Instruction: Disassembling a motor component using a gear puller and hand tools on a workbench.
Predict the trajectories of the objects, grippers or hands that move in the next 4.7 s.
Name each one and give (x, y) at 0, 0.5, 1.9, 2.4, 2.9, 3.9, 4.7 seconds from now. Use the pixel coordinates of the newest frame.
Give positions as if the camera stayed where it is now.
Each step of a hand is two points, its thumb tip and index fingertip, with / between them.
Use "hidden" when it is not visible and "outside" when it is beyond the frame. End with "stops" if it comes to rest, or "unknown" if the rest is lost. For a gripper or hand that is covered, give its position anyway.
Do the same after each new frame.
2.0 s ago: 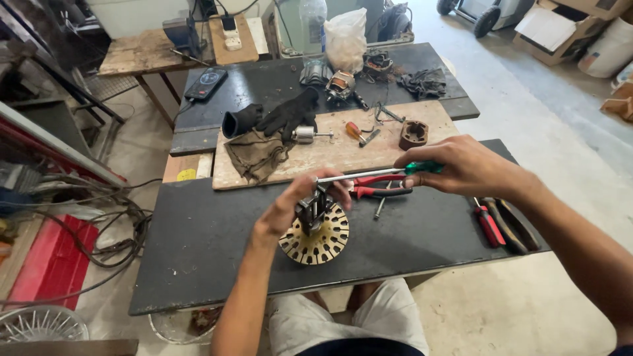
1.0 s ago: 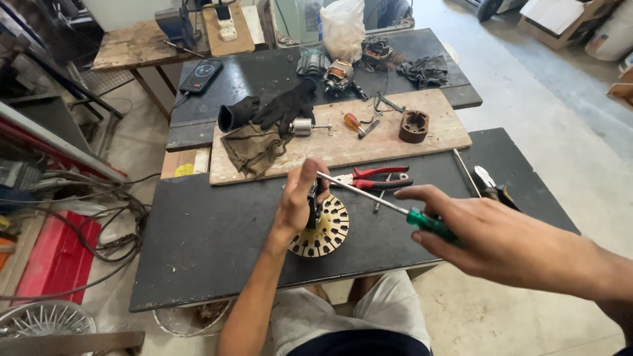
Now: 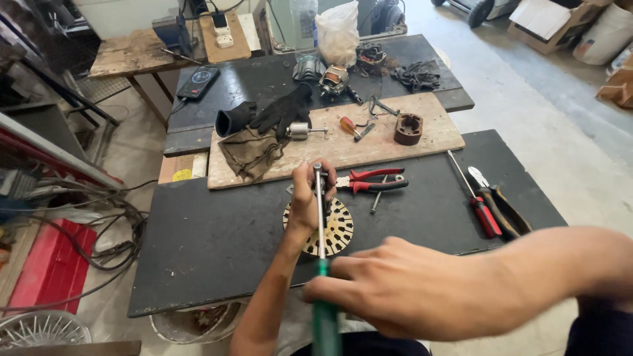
green-handled screwdriver: (322, 262) (311, 245) (218, 241) (181, 193) (181, 158) (349, 127) (401, 220)
black gear puller: (319, 190) (322, 194) (315, 175) (316, 213) (313, 202) (305, 199) (304, 196)
left hand: (308, 162)/(331, 180) (311, 161)/(327, 174) (298, 162)/(327, 181) (298, 165)/(336, 189) (298, 166)/(342, 195) (284, 163)/(328, 155) (288, 160)/(329, 159)
right hand: (373, 307)/(322, 298) (357, 287)/(310, 277) (215, 257)/(212, 233) (192, 208)/(187, 183) (190, 174)/(195, 150) (347, 106)/(364, 97) (431, 260)/(439, 229)

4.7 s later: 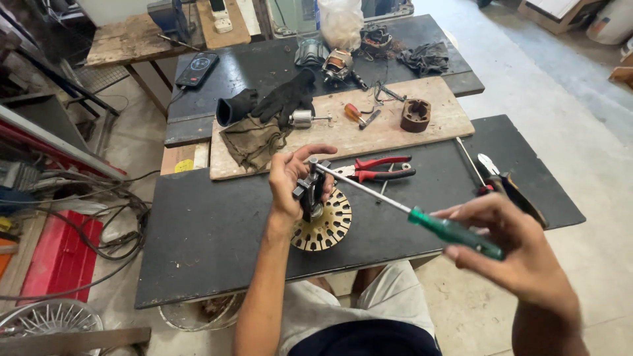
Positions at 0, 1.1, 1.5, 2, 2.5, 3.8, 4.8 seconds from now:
green-handled screwdriver: (413, 215) (446, 183) (424, 193) (392, 194) stops
black gear puller: (311, 189) (310, 189) (310, 185) (296, 182) (310, 186) (316, 190) (310, 189)
left hand: (293, 152)/(336, 151) (293, 154)/(331, 162) (290, 150)/(332, 155) (289, 146)/(324, 154) (304, 145)/(312, 148) (289, 161)/(314, 152) (334, 209)/(310, 190)
right hand: (445, 257)/(454, 225) (474, 212)/(471, 189) (431, 215)/(439, 189) (326, 206)/(329, 157) (301, 175)/(300, 165) (306, 169)/(299, 158) (300, 174)/(289, 166)

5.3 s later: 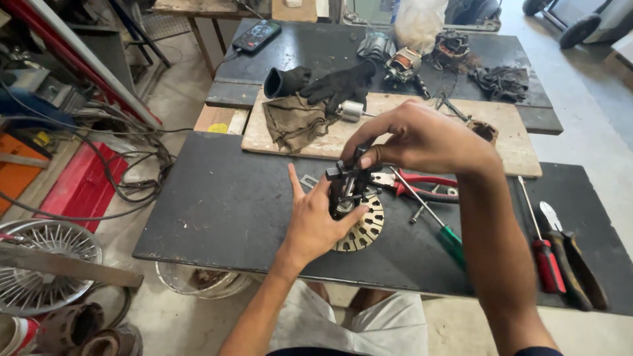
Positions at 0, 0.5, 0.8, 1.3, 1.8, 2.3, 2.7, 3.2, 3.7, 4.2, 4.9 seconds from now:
green-handled screwdriver: (440, 224) (440, 224) (440, 224) (440, 224) (440, 224) (440, 224) (440, 224) (440, 224) (440, 224) (440, 224) (506, 190)
black gear puller: (349, 183) (360, 179) (353, 174) (389, 187) (380, 180) (366, 173) (367, 180) (361, 178) (359, 190) (349, 191) (349, 182)
round slotted motor stator: (353, 221) (356, 210) (354, 202) (375, 221) (364, 214) (354, 210) (354, 210) (350, 208) (352, 214) (365, 211) (387, 213)
left hand: (367, 214)/(347, 182) (373, 218)/(329, 191) (362, 204)/(332, 194) (370, 237)/(361, 203) (352, 225)/(351, 193) (342, 221)/(341, 191) (341, 220)/(342, 183) (366, 216)/(343, 185) (372, 213)/(343, 204) (372, 208)/(349, 197) (373, 207)/(352, 199)
right hand: (353, 169)/(341, 160) (364, 165)/(355, 160) (361, 166)/(351, 161) (394, 166)/(379, 165) (390, 165)/(383, 161) (371, 159)/(368, 158) (372, 162)/(366, 162) (373, 159)/(367, 161) (375, 167)/(361, 173) (433, 200)/(422, 171) (510, 214)/(520, 205)

